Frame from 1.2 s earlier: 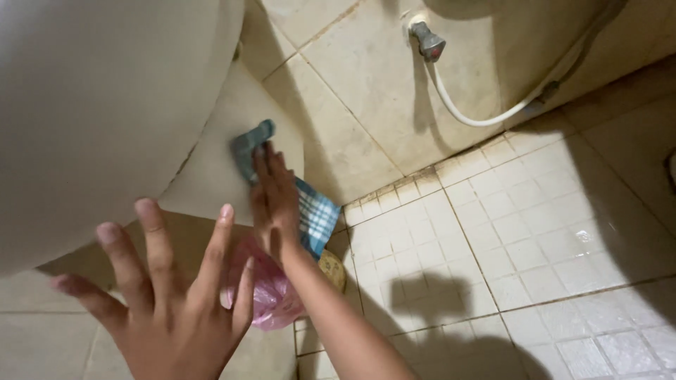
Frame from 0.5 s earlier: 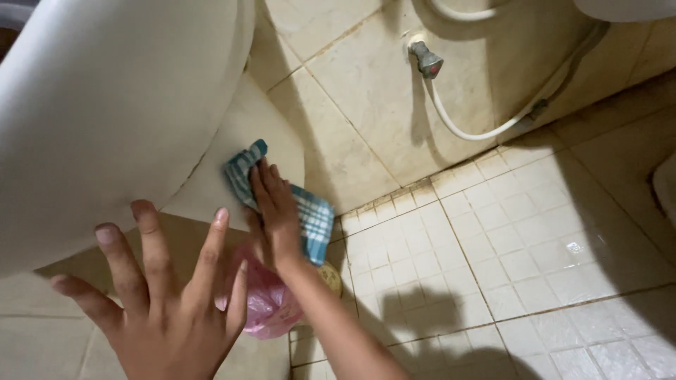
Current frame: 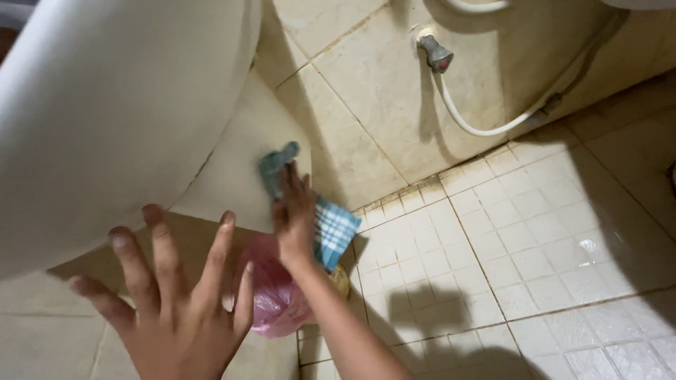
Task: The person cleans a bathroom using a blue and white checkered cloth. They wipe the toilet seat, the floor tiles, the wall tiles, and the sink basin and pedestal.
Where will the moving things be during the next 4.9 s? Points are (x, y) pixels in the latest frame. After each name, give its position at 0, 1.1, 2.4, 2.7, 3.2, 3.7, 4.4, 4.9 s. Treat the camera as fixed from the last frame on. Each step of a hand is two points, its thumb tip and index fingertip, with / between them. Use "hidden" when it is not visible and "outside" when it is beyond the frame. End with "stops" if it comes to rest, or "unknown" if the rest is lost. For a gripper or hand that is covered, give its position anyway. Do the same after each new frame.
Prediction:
blue and white checkered cloth: (309, 206) (272, 190) (301, 203) (286, 185) (284, 193) (284, 191) (294, 184) (296, 166)
left hand: (248, 267)/(222, 218) (238, 253)/(205, 206) (231, 263)/(202, 214) (228, 259)/(199, 210) (228, 260)/(202, 208) (220, 260)/(194, 209) (224, 261)/(186, 212) (224, 259)/(183, 211)
right hand: (272, 202)/(277, 168) (260, 199)/(256, 168) (261, 200)/(261, 170) (255, 177)/(259, 145) (253, 192)/(252, 161) (251, 194)/(246, 158) (279, 199)/(282, 172) (286, 184)/(294, 154)

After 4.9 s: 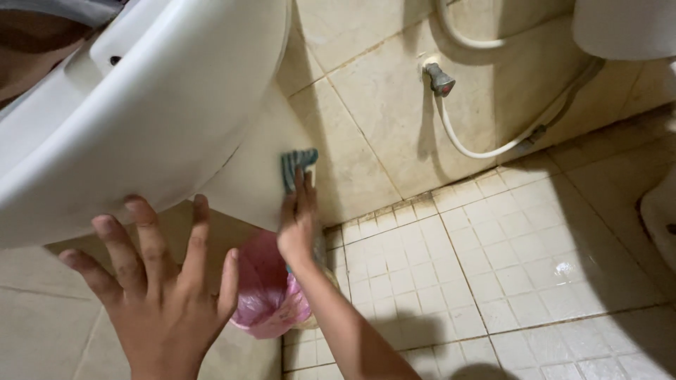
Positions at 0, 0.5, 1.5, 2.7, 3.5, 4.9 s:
blue and white checkered cloth: (299, 177) (285, 178) (265, 178) (295, 218) (292, 212) outside
left hand: (230, 254)/(198, 205) (224, 256)/(187, 210) (243, 252)/(223, 205) (242, 266)/(223, 209) (251, 267)/(226, 215) (510, 66)/outside
right hand: (289, 193)/(299, 166) (279, 197)/(287, 172) (264, 205)/(272, 176) (249, 212)/(255, 179) (241, 218)/(246, 179) outside

